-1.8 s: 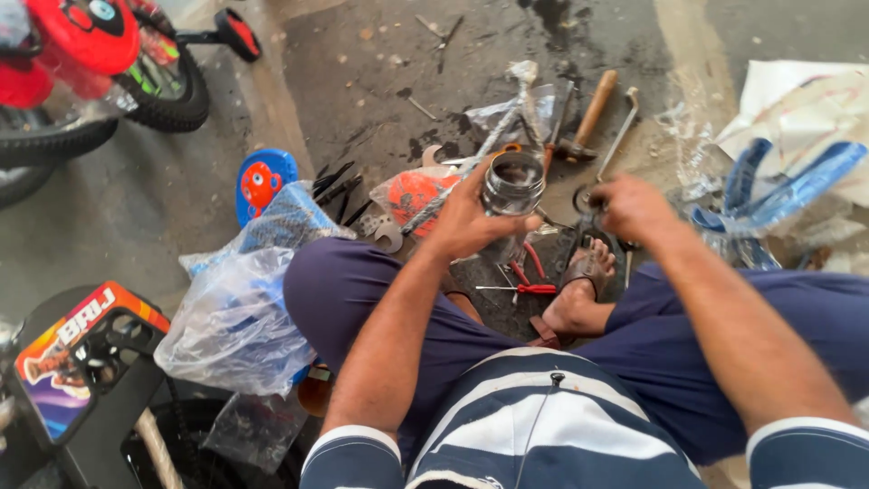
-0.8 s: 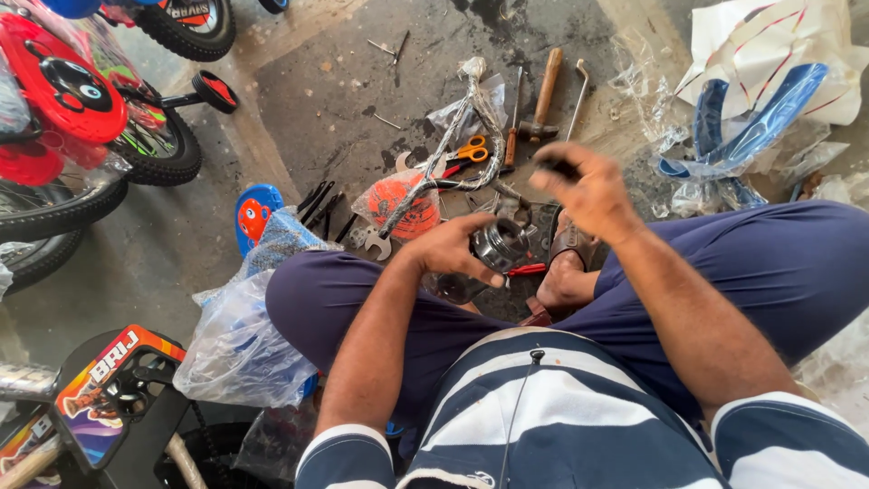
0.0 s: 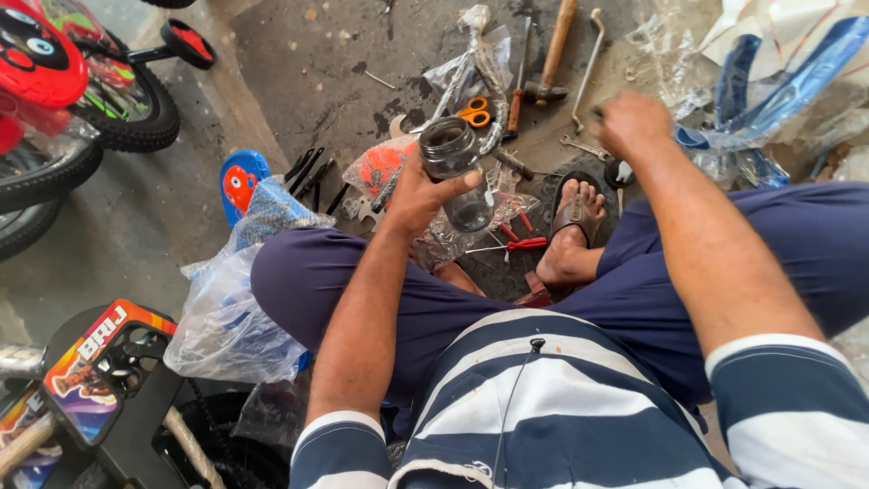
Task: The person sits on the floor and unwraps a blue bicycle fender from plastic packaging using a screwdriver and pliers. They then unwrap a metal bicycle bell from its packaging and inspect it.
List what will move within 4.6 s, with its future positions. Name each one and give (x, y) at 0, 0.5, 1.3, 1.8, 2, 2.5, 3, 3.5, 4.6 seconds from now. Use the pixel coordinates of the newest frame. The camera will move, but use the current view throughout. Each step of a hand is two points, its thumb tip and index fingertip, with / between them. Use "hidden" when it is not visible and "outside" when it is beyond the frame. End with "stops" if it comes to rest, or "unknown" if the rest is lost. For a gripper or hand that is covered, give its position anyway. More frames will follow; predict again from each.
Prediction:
clear plastic bottle: (458, 170) (448, 161) (435, 136) (630, 99) (661, 79) (662, 92) (565, 218) (501, 230) (518, 259)
black plastic ring clamp: (599, 115) (601, 126) (606, 155) stops
small clear plastic bag: (468, 228) (468, 228) (468, 228) (468, 228) (498, 201) (459, 129) (431, 155) (457, 171) (402, 230)
left hand: (478, 179)/(459, 135) (478, 169)/(448, 131) (474, 144)/(425, 110) (504, 239)/(493, 201) (482, 266)/(479, 238) (466, 138)/(458, 130) (407, 126)/(430, 125) (450, 156)/(432, 127) (408, 177)/(403, 174)
right hand: (594, 129)/(610, 124) (633, 157)/(637, 146) (483, 193)/(479, 128) (595, 143)/(628, 72) (630, 107)/(676, 51) (655, 143)/(648, 71) (589, 265)/(531, 180) (527, 268)/(496, 176) (540, 283)/(490, 188)

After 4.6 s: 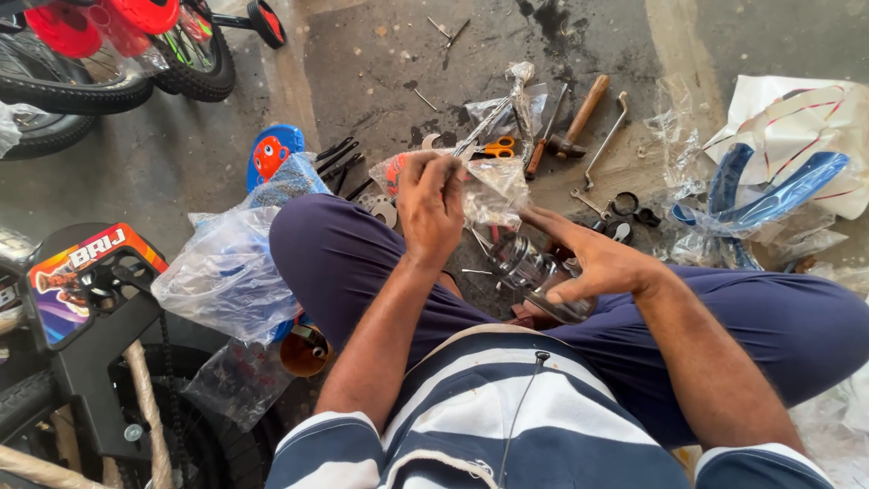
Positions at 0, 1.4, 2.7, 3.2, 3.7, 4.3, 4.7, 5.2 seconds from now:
clear plastic bottle: (536, 276) (525, 218) (520, 237) (487, 285) (494, 301) (497, 279) (487, 172) (513, 178)
black bottle cap: (619, 231) (619, 231) (619, 231) (619, 231) (619, 231) (619, 231) (619, 231) (634, 247)
small clear plastic bag: (486, 190) (493, 209) (542, 222) (492, 261) (505, 278) (510, 254) (510, 149) (532, 145)
left hand: (463, 171)/(460, 167) (482, 178)/(480, 175) (511, 272)/(509, 219) (491, 243)/(481, 247) (508, 266)/(496, 274) (520, 294)/(506, 242) (516, 196)/(487, 138) (532, 202)/(507, 142)
right hand: (555, 300)/(525, 208) (537, 243)/(552, 219) (531, 236)/(545, 211) (501, 297)/(494, 263) (515, 298)/(514, 272) (517, 263)/(513, 248) (622, 196)/(646, 190) (622, 249)/(664, 238)

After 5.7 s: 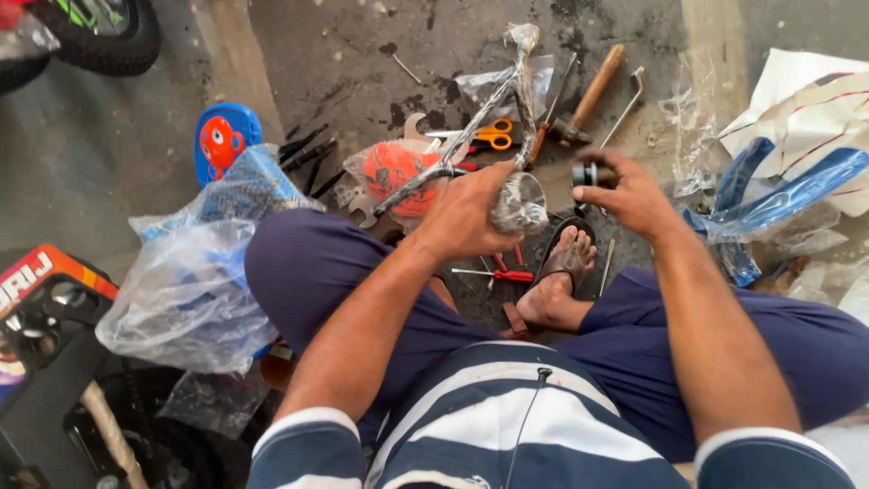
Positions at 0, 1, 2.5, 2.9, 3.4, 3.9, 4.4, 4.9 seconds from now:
clear plastic bottle: (513, 206) (524, 240) (530, 248) (535, 250) (536, 210) hidden hidden hidden
black bottle cap: (588, 178) (538, 240) (538, 249) (545, 261) (579, 195) hidden hidden hidden
small clear plastic bag: (520, 204) (528, 239) hidden hidden hidden hidden hidden hidden
plastic-wrapped bicycle handlebar: (482, 122) (482, 122) (482, 122) (482, 122) (482, 122) (482, 122) (482, 122) (497, 93)
left hand: (517, 234)/(514, 161) (524, 263)/(527, 215) (531, 266)/(542, 219) (532, 275)/(538, 223) (530, 245)/(522, 158) (494, 184)/(481, 138) (476, 207)/(470, 185) (489, 236)/(474, 222)
right hand: (582, 204)/(591, 170) (541, 256)/(549, 201) (533, 227)/(553, 209) (529, 267)/(550, 212) (550, 226)/(571, 165) (627, 217)/(626, 207) (572, 195)/(566, 187) (499, 152)/(512, 147)

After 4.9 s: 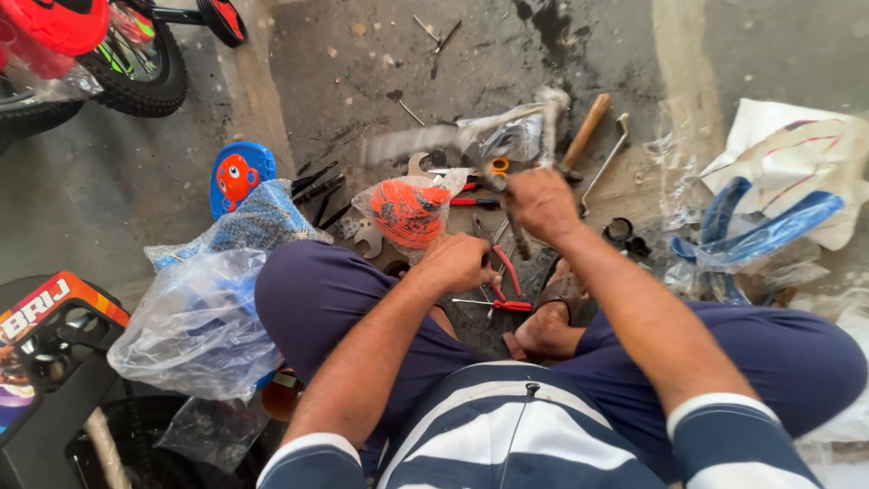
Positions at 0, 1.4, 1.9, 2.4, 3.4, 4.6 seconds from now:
plastic-wrapped bicycle handlebar: (502, 143) (690, 257) (700, 273) (657, 256) (593, 253) (604, 253)
left hand: (495, 275)/(481, 262) (497, 246)/(485, 188) (495, 227)/(496, 208) (485, 211)/(491, 209) (546, 199)/(558, 166) (603, 252)/(629, 225)
right hand: (505, 196)/(516, 192) (565, 233)/(631, 178) (564, 245)/(624, 206) (574, 258)/(606, 204) (602, 194)/(563, 198) (608, 197)/(580, 204)

